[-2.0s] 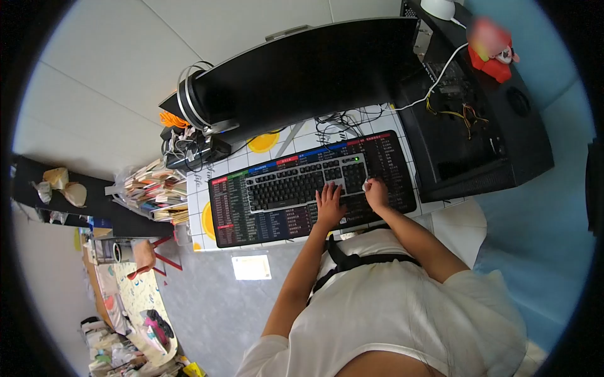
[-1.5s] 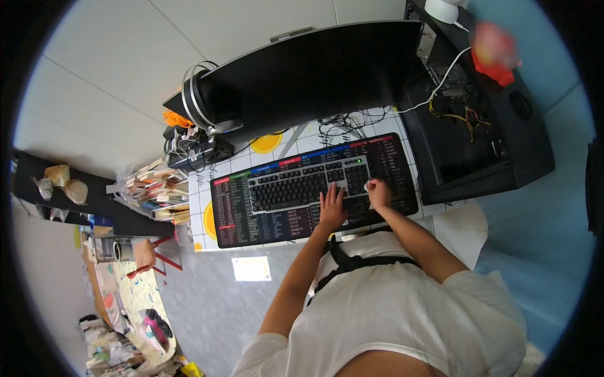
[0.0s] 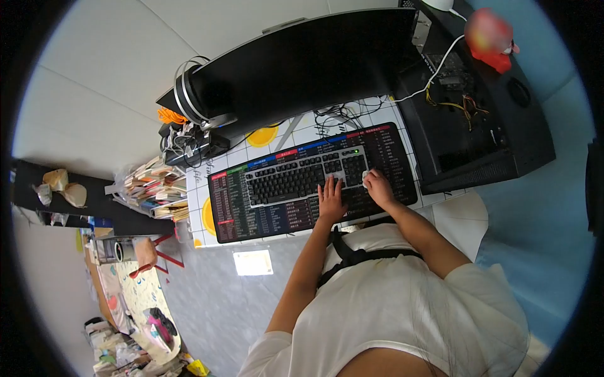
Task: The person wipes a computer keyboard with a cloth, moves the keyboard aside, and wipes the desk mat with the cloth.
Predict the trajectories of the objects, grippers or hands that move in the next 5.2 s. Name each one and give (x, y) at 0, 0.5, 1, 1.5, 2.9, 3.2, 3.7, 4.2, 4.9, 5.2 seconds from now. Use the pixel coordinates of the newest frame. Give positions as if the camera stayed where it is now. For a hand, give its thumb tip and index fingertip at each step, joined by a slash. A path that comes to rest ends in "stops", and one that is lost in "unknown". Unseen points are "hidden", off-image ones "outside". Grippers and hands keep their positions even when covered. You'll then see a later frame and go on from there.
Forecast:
white cleaning cloth: (365, 177) (365, 175) (363, 176) (366, 177) (372, 189) (365, 180) (366, 182) (369, 181) (370, 200) (368, 183)

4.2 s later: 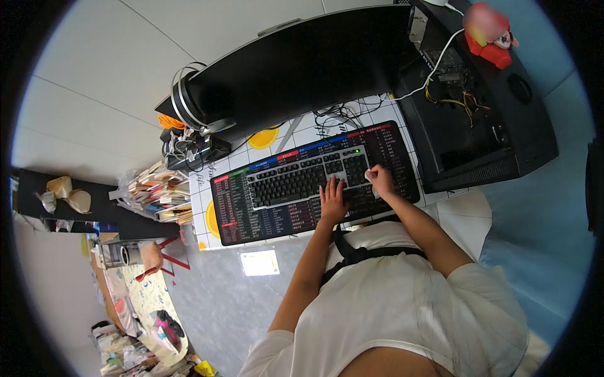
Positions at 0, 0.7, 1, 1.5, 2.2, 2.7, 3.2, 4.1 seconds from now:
white cleaning cloth: (371, 181) (372, 199) (369, 182) (367, 178) (366, 182) (358, 185) (347, 189) (356, 187)
right hand: (369, 173)/(374, 174) (369, 188)/(375, 187) (371, 183)/(373, 181) (371, 182)/(372, 178) (372, 188)/(371, 186) (367, 194)/(364, 190) (355, 198)/(354, 192) (365, 195)/(361, 189)

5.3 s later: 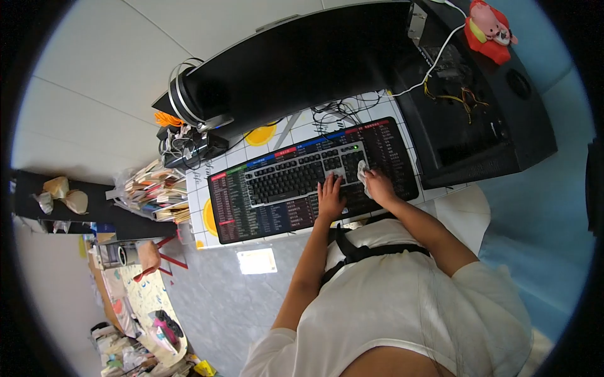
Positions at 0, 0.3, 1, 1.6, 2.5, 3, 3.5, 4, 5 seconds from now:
white cleaning cloth: (363, 174) (371, 182) (366, 181) (367, 183) (358, 161) (353, 166) (352, 166) (348, 169) (352, 172)
right hand: (372, 181)/(368, 173) (375, 179)/(375, 177) (369, 175)/(372, 173) (370, 176)/(374, 176) (369, 171)/(368, 166) (368, 176)/(362, 167) (367, 173)/(360, 165) (363, 171)/(359, 164) (368, 182)/(361, 169)

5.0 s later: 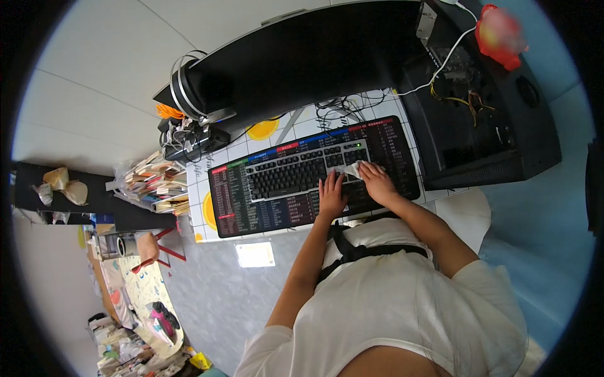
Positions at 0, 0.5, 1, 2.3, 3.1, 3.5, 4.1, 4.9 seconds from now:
right hand: (370, 180)/(363, 167) (371, 180)/(362, 169) (367, 173)/(361, 159) (365, 169)/(352, 158) (366, 173)/(359, 159) (366, 174)/(359, 158) (366, 177)/(359, 160) (369, 186)/(360, 173)

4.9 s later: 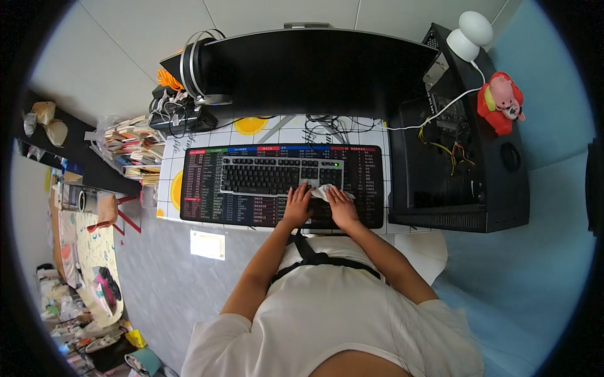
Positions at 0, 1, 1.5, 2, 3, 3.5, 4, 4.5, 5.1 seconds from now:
white cleaning cloth: (327, 192) (326, 192) (325, 193) (327, 193) (329, 193) (339, 191) (340, 184) stops

